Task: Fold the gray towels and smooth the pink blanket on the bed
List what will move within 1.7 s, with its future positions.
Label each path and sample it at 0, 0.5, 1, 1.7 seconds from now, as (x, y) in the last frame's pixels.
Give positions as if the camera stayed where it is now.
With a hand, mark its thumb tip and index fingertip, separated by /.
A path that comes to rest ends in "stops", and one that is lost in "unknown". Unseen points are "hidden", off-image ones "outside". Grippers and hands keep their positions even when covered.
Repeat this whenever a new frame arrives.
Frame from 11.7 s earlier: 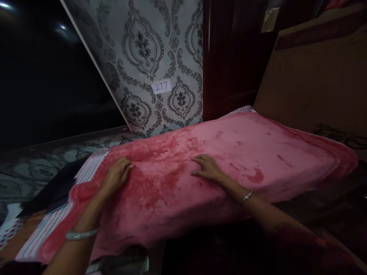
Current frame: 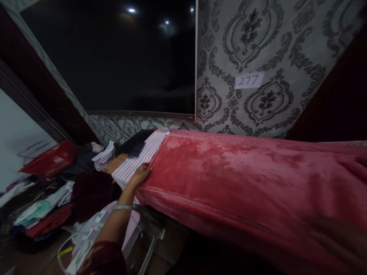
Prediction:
pink plush blanket: (270, 195) (226, 175) (197, 168) (183, 166)
left hand: (153, 168)/(150, 165) (149, 175)/(147, 169) (148, 178)/(147, 171) (135, 172)/(132, 169)

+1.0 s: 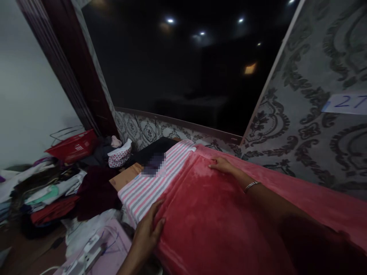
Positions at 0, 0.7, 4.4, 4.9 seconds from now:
pink plush blanket: (241, 222) (214, 206) outside outside
left hand: (165, 217)/(164, 200) (149, 198)/(146, 189) unknown
right hand: (210, 166)/(210, 163) (196, 158)/(196, 158) unknown

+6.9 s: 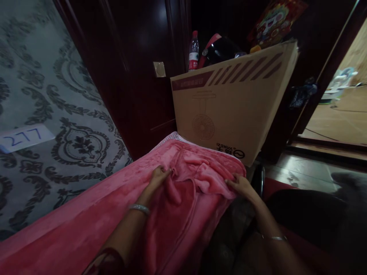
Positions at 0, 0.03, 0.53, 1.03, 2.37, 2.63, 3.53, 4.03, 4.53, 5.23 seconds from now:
pink plush blanket: (126, 214) (126, 214) (123, 214) (135, 205) (160, 211) (169, 206) (166, 199) (179, 186) stops
left hand: (172, 171)/(166, 168) (173, 171)/(167, 165) (173, 153)/(173, 157) (196, 143)/(197, 144) (187, 171)/(189, 171) unknown
right hand: (226, 179)/(229, 179) (226, 181)/(229, 180) (233, 162)/(234, 155) (200, 143)/(200, 138) (224, 184)/(217, 178) (243, 152)/(240, 142) (265, 116)/(270, 100) (234, 138)/(236, 134) (226, 153)/(227, 151) (228, 152)/(229, 150)

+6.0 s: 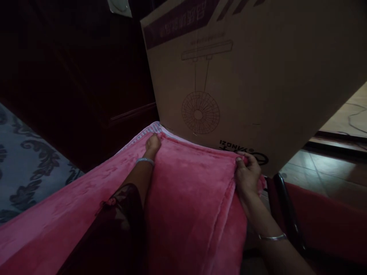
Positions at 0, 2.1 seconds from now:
right hand: (238, 158)/(237, 154) (238, 170)/(237, 156)

